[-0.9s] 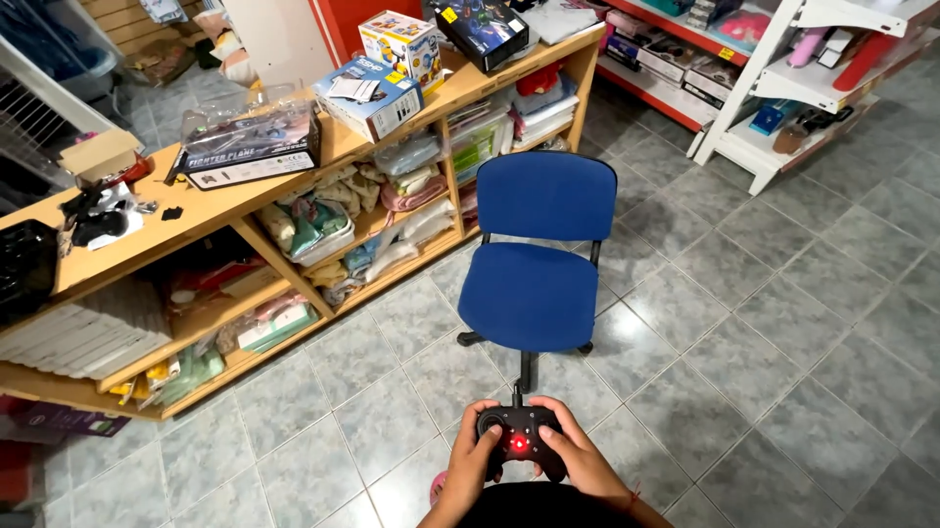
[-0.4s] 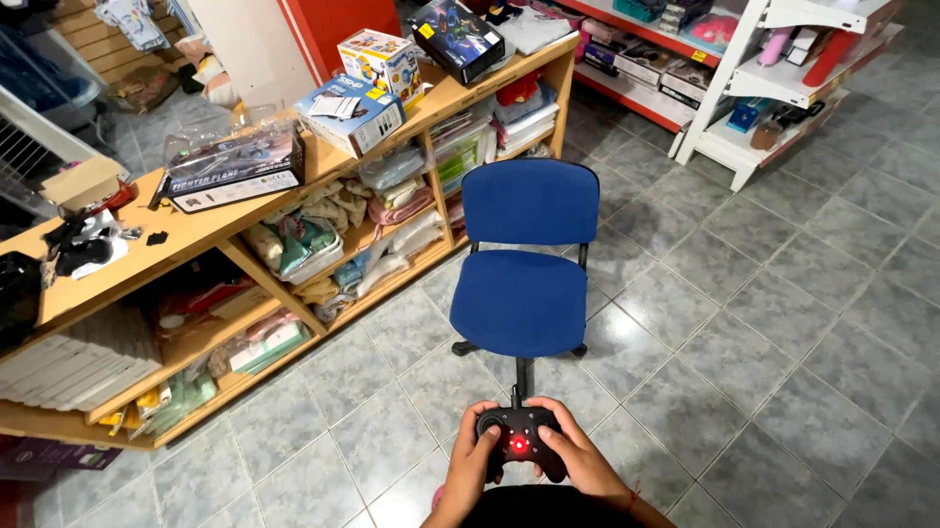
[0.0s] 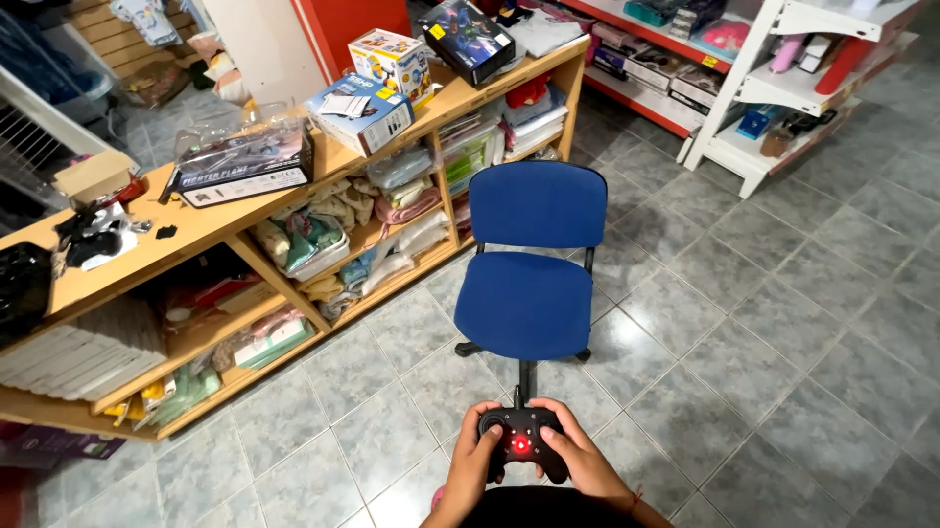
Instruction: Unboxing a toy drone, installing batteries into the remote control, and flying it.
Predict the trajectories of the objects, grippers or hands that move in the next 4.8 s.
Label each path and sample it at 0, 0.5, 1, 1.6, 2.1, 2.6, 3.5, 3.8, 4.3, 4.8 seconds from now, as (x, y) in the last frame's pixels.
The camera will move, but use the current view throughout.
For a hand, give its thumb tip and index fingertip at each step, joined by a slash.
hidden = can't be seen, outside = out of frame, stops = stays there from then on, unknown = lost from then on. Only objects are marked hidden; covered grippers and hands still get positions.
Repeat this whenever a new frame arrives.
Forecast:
black drone remote control: (521, 437) (501, 428) (481, 438) (478, 488) (469, 485) (349, 474) (123, 436) (83, 400) (64, 438) (72, 469)
left hand: (496, 428)/(499, 408) (477, 424)/(479, 404) (457, 438)/(458, 417) (454, 496)/(446, 472) (445, 492)/(439, 470) (323, 483)/(322, 464) (104, 453)/(100, 448) (65, 421)/(62, 420) (56, 459)/(44, 466) (70, 492)/(46, 500)
right hand: (542, 428)/(528, 405) (524, 414)/(505, 395) (498, 421)/(481, 405) (488, 463)/(470, 452) (480, 463)/(461, 449) (354, 452)/(344, 440) (116, 413)/(110, 419) (71, 378)/(66, 392) (44, 415)/(39, 436) (48, 446)/(41, 469)

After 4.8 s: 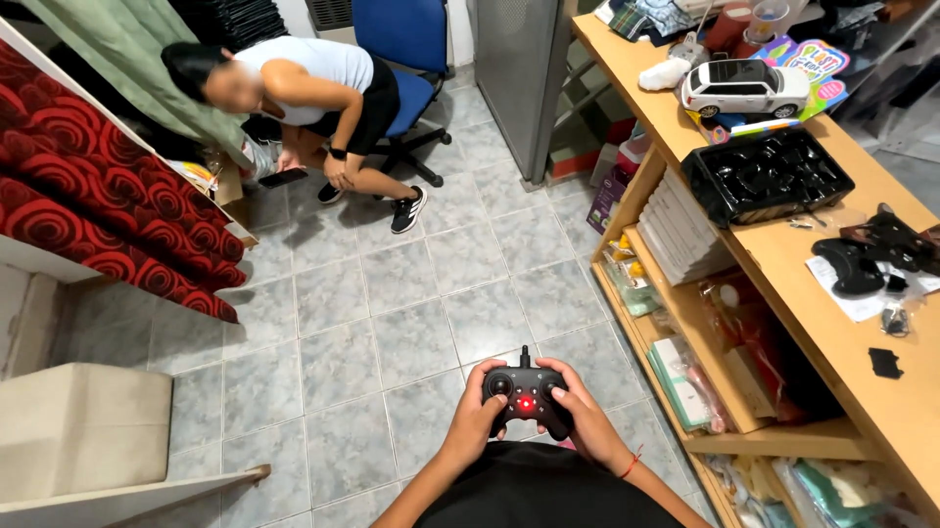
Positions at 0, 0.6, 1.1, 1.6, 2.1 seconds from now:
black drone remote control: (526, 396) (492, 396) (451, 393) (465, 327) (459, 192)
left hand: (503, 397)/(506, 365) (472, 391)/(474, 367) (442, 390)/(438, 370) (454, 320)/(452, 310) (442, 184)/(441, 189)
right hand: (551, 385)/(535, 362) (515, 391)/(504, 363) (457, 404)/(463, 363) (486, 335)/(493, 315) (503, 183)/(496, 185)

